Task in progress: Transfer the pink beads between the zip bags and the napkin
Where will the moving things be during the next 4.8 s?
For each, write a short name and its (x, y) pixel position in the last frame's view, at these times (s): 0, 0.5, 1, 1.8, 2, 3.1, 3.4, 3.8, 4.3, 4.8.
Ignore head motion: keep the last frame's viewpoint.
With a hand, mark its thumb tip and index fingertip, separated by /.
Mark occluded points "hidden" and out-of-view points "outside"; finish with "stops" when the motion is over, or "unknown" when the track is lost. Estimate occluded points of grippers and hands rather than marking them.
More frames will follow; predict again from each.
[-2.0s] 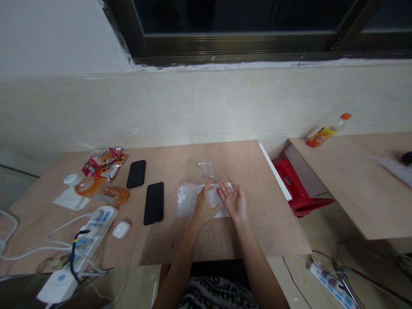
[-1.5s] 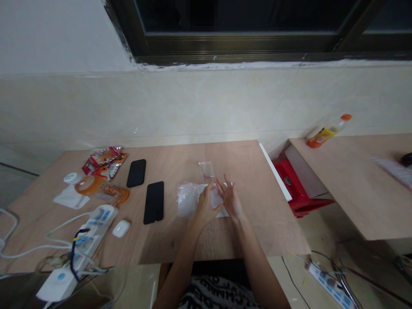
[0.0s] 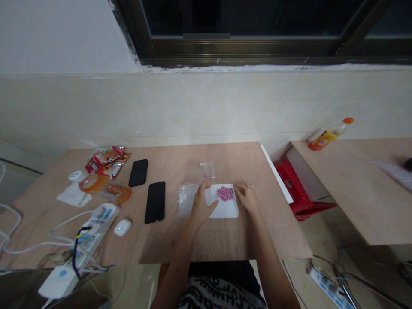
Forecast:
right hand: (236, 189)/(235, 186) (232, 189)/(232, 189) (226, 188)/(226, 190) (234, 189)/(233, 189) (234, 191)/(233, 191) (233, 190)/(233, 191) (225, 190)/(224, 191) (222, 190)/(221, 192) (235, 191)/(233, 191) (233, 192)/(232, 193)

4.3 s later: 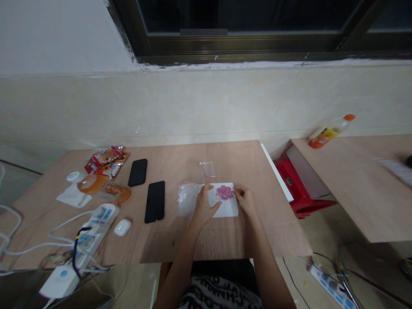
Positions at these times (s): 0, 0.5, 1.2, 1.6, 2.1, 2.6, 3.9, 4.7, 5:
left hand: (219, 202)/(211, 181) (218, 202)/(210, 181) (219, 202)/(211, 181) (220, 202)/(212, 181) (220, 201)/(209, 180) (207, 192)/(195, 178) (220, 198)/(205, 180) (214, 194)/(199, 179) (214, 193)/(199, 179)
right hand: (235, 190)/(233, 190) (233, 191)/(232, 191) (230, 189)/(230, 190) (219, 192)/(218, 193) (234, 196)/(234, 195) (233, 197)/(232, 197) (224, 188)/(222, 190) (232, 195)/(231, 194) (232, 195)/(232, 195)

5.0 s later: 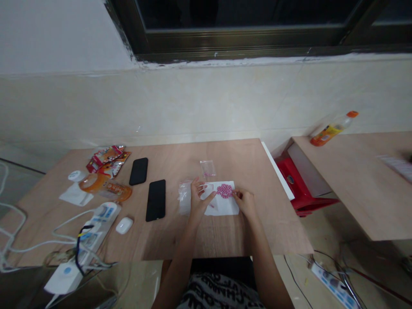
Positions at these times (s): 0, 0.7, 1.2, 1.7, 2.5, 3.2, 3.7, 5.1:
left hand: (214, 192)/(199, 178) (219, 195)/(204, 179) (221, 198)/(207, 179) (219, 197)/(205, 179) (216, 193)/(205, 181) (218, 195)/(208, 182) (219, 196)/(210, 182) (217, 194)/(211, 189)
right hand: (233, 193)/(232, 193) (227, 186)/(226, 187) (217, 188)/(216, 189) (226, 191)/(226, 192) (232, 197)/(232, 197) (216, 186)/(216, 187) (214, 188)/(214, 191) (222, 192)/(221, 188)

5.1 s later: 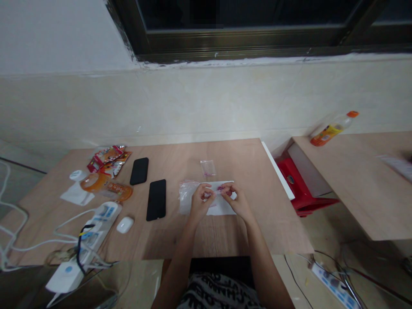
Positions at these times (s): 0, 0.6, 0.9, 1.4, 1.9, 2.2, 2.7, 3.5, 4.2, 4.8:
small clear zip bag: (216, 197) (216, 195) (216, 195) (217, 196) (217, 197) (217, 193) (213, 191) (218, 167) stops
left hand: (217, 194)/(211, 188) (213, 192)/(206, 186) (213, 192)/(207, 187) (216, 193)/(209, 187) (218, 194)/(212, 189) (214, 192)/(214, 185) (207, 188)/(202, 179) (209, 200)/(210, 194) (197, 188)/(188, 183) (197, 187)/(184, 180)
right hand: (222, 192)/(221, 188) (224, 191)/(224, 184) (222, 192)/(222, 185) (221, 193)/(221, 184) (220, 193)/(220, 188) (224, 190)/(225, 182) (216, 190)/(217, 192) (219, 166)/(221, 168) (238, 187)/(238, 186) (238, 190)/(237, 191)

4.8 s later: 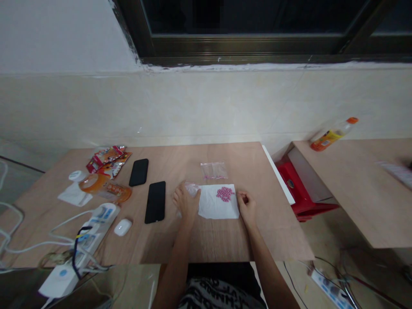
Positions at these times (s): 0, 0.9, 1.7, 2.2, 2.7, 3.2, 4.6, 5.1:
small clear zip bag: (191, 189) (212, 196) (216, 199) stops
left hand: (197, 190)/(184, 182) (217, 200)/(211, 184) (221, 203)/(213, 189) stops
right hand: (239, 194)/(238, 194) (235, 195)/(233, 194) (224, 195)/(222, 195) (230, 201)/(230, 200) (231, 199)/(230, 201) (223, 198)/(221, 198) (230, 197)/(230, 198) (227, 197)/(226, 198)

